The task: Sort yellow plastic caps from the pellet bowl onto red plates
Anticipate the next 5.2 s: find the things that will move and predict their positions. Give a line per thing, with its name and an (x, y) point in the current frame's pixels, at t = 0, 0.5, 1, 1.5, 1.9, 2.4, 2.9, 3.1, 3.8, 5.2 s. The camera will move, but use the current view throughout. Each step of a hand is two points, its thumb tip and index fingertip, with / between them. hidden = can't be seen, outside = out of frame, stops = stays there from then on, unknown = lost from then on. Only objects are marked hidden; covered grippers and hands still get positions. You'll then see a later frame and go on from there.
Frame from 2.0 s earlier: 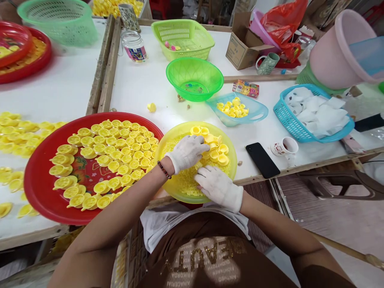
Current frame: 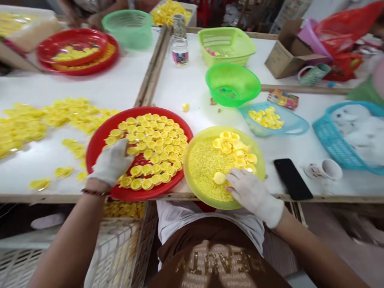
yellow plastic cap: (131, 150) (138, 150) (145, 150) (145, 150) (145, 150) (145, 150) (145, 150) (145, 150) hidden hidden
yellow plastic cap: (220, 178) (216, 178) (212, 171) (208, 163) (223, 166) (220, 164) (223, 165) (223, 164) (138, 159) (155, 145)
left hand: (140, 147)/(134, 147) (156, 145)/(153, 141) (212, 172)/(212, 172) (205, 169)/(205, 158) (219, 171)/(218, 164) (216, 168)/(216, 160) (218, 169)/(218, 161) (219, 169)/(219, 161) (139, 161)/(138, 158) (222, 164)/(222, 157)
right hand: (229, 187)/(228, 185) (218, 189)/(221, 187) (224, 178)/(222, 180) (212, 172)/(215, 172) (237, 137)/(232, 147) (225, 166)/(230, 167) (226, 167)/(225, 164) (233, 166)/(225, 163) (221, 175)/(218, 174) (232, 152)/(230, 158)

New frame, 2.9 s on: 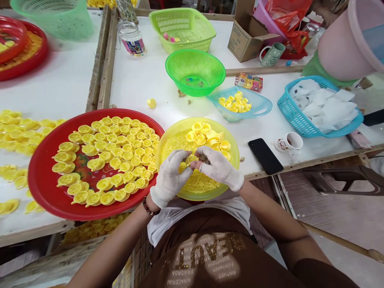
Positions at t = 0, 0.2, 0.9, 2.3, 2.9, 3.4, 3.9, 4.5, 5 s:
yellow plastic cap: (192, 160) (191, 159) (97, 174) (105, 155) (105, 155) hidden hidden hidden hidden
yellow plastic cap: hidden hidden hidden (196, 152) (195, 155) (115, 161) (88, 185) hidden hidden
left hand: (191, 164)/(190, 156) (192, 164)/(190, 155) (101, 175)/(100, 171) (196, 158)/(195, 151) (194, 160)/(193, 157) (122, 166)/(119, 156) (89, 187)/(88, 179) (116, 169)/(118, 166) (188, 139)/(190, 143)
right hand: (198, 160)/(197, 158) (204, 158)/(197, 156) (196, 170)/(193, 168) (199, 144)/(200, 151) (195, 148)/(198, 149) (192, 174)/(191, 170) (189, 172)/(188, 169) unknown

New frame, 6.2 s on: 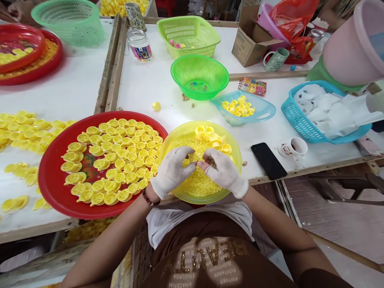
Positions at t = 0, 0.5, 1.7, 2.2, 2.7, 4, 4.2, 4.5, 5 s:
yellow plastic cap: (192, 158) (193, 164) (91, 181) (90, 182) (88, 183) hidden hidden hidden hidden
yellow plastic cap: hidden hidden hidden (195, 137) (184, 150) (189, 155) (194, 160) (189, 162) (191, 164)
left hand: (194, 161)/(193, 153) (192, 168)/(192, 163) (92, 182)/(93, 180) unknown
right hand: (199, 165)/(204, 162) (195, 164)/(196, 162) (217, 159)/(213, 157) (197, 136)/(200, 139) (192, 168)/(193, 167) (197, 157)/(203, 160) (194, 163)/(199, 159) (201, 160)/(198, 159) (199, 158)/(198, 159)

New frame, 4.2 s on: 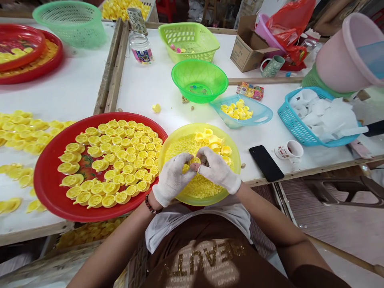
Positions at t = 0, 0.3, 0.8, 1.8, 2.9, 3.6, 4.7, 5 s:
yellow plastic cap: (194, 162) (190, 163) (192, 165) (82, 173) hidden hidden hidden hidden
yellow plastic cap: hidden hidden hidden hidden hidden (193, 149) (190, 150) (188, 157)
left hand: (192, 165)/(191, 160) (190, 168)/(187, 155) (192, 169)/(189, 161) (84, 176)/(80, 168) (135, 151)/(135, 149) (192, 153)/(189, 146) (192, 156)/(190, 147) (192, 161)/(187, 154)
right hand: (195, 164)/(199, 160) (201, 161)/(198, 160) (200, 159)/(199, 160) (196, 174)/(191, 171) (182, 186)/(188, 182) (205, 117)/(205, 130) (201, 142)/(205, 151) (193, 151)/(197, 158)

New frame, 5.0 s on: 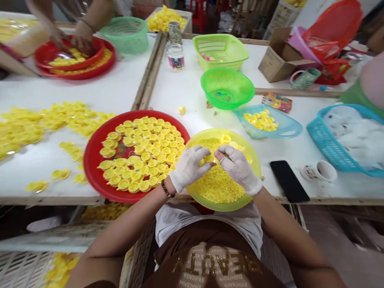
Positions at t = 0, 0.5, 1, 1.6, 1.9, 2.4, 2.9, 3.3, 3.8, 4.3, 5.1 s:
yellow plastic cap: (209, 158) (123, 148) hidden hidden hidden hidden hidden hidden hidden hidden hidden
yellow plastic cap: hidden hidden hidden (213, 150) (204, 147) (213, 150) (143, 146) (114, 153) hidden hidden hidden
left hand: (212, 162)/(209, 156) (127, 151)/(126, 147) (186, 139)/(187, 136) (209, 152)/(212, 152) (203, 150)/(204, 146) (214, 154)/(214, 148) (147, 149)/(144, 142) (115, 156)/(118, 148) (179, 145)/(179, 141) (216, 157)/(216, 150) (215, 159)/(217, 154)
right hand: (216, 153)/(219, 161) (212, 171)/(212, 175) (198, 181)/(198, 172) (232, 127)/(230, 140) (222, 116)/(219, 128) (217, 171)/(220, 175) (208, 178)/(207, 176) (208, 179)/(207, 176) (201, 184)/(205, 182) (232, 140)/(230, 152) (221, 173)/(227, 180)

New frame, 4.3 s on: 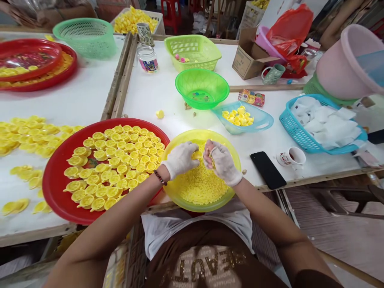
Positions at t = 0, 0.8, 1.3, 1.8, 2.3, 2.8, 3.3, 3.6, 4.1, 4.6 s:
yellow plastic cap: (197, 154) (197, 158) (187, 164) (78, 159) (86, 162) hidden hidden hidden hidden hidden
yellow plastic cap: hidden hidden hidden hidden hidden hidden hidden hidden (186, 145) (197, 160)
left hand: (197, 160)/(197, 153) (196, 162)/(198, 157) (187, 169)/(191, 163) (83, 163)/(83, 159) (88, 166)/(85, 165) (96, 165)/(89, 166) (205, 141)/(205, 144) (192, 151)/(195, 152) (187, 148)/(190, 143) (196, 164)/(196, 158)
right hand: (206, 142)/(207, 154) (201, 176)/(207, 182) (202, 168)/(198, 162) (197, 175)/(192, 171) (191, 175)/(189, 177) (184, 186)/(184, 181) (188, 175)/(191, 181) (209, 129)/(204, 144) (212, 126)/(205, 137) (203, 161)/(202, 159)

